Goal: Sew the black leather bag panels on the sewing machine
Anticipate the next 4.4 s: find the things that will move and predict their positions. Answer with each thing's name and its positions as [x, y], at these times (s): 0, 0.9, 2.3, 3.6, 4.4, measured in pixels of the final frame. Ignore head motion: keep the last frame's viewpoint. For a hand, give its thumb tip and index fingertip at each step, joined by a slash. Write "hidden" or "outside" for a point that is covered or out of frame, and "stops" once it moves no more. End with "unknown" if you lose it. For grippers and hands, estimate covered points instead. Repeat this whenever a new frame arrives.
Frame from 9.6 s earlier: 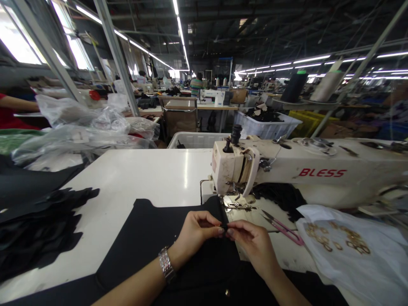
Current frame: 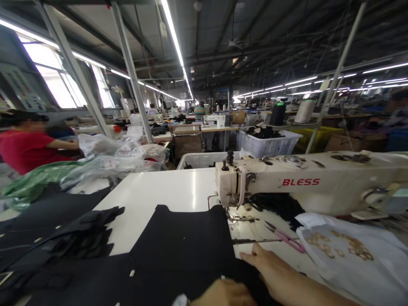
right hand: [271, 275]/[240, 254] [254, 205]/[255, 206] [324, 233]/[324, 235] [233, 236]/[233, 235] [232, 239]/[233, 239]

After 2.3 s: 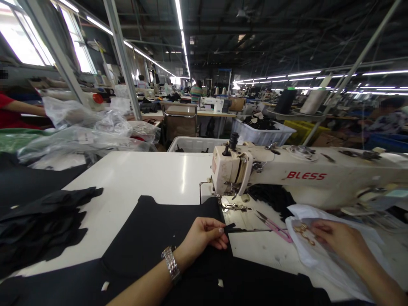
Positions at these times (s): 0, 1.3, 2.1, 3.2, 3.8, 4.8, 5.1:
small black leather strap: [229, 227] [221, 229] [222, 232] [222, 233] [222, 239] [219, 231] [221, 232]
gold metal ring: hidden [225, 230] [224, 232] [223, 233] [223, 238] [220, 234] [223, 232]
left hand: [228, 229]/[227, 229] [218, 231]/[217, 234] [220, 232]/[221, 238] [221, 231]/[222, 237] [225, 239]/[223, 232] [219, 237]/[213, 233] [223, 238]/[214, 232]
right hand: [313, 227]/[313, 229] [225, 228]/[225, 226] [224, 231]/[224, 230] [223, 230]/[226, 226] [222, 236]/[228, 224] [221, 234]/[220, 235] [223, 232]/[223, 234]

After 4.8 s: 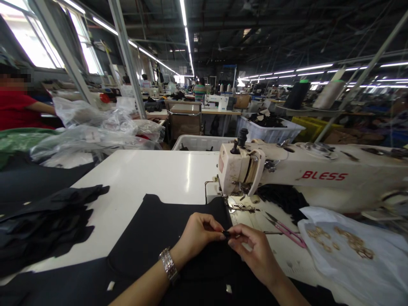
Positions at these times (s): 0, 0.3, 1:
left hand: [227, 240]/[220, 235] [231, 241]/[222, 234] [231, 235]/[230, 232]

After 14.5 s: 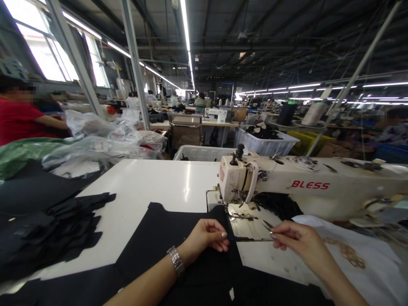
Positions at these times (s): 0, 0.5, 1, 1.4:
small black leather strap: [228, 236] [222, 224] stops
gold metal ring: [271, 233] [227, 221] [224, 221] [219, 223]
left hand: [229, 234]/[224, 234] [220, 223]/[217, 225] [217, 226]/[216, 224] [219, 223]/[216, 225]
right hand: [272, 234]/[272, 234] [230, 224]/[229, 223] stops

